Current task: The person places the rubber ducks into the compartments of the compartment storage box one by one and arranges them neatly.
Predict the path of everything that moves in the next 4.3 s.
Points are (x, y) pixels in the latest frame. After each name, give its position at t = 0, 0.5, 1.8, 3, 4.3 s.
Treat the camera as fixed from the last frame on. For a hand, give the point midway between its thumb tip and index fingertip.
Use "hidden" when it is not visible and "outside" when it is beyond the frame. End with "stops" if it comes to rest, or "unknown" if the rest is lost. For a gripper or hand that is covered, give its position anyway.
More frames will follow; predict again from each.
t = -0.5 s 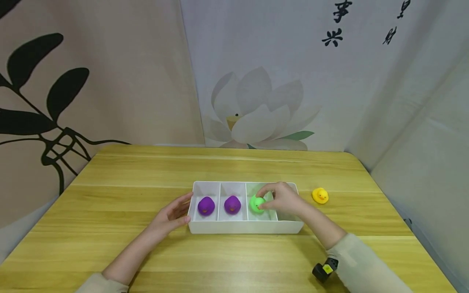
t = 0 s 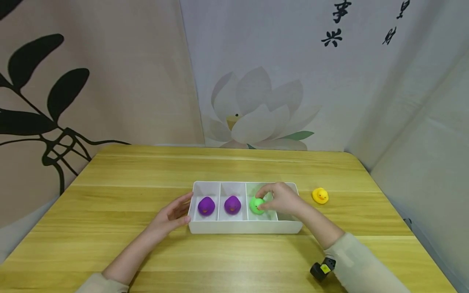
right hand: (253, 204) (256, 200) (308, 191) (319, 191) (319, 190)

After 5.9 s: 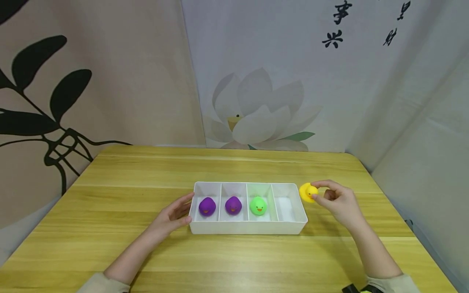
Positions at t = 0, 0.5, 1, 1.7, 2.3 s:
yellow rubber duck: (309, 193) (299, 196) (292, 198) (286, 202) (284, 204)
right hand: (308, 192) (297, 195) (290, 199) (284, 201) (279, 202)

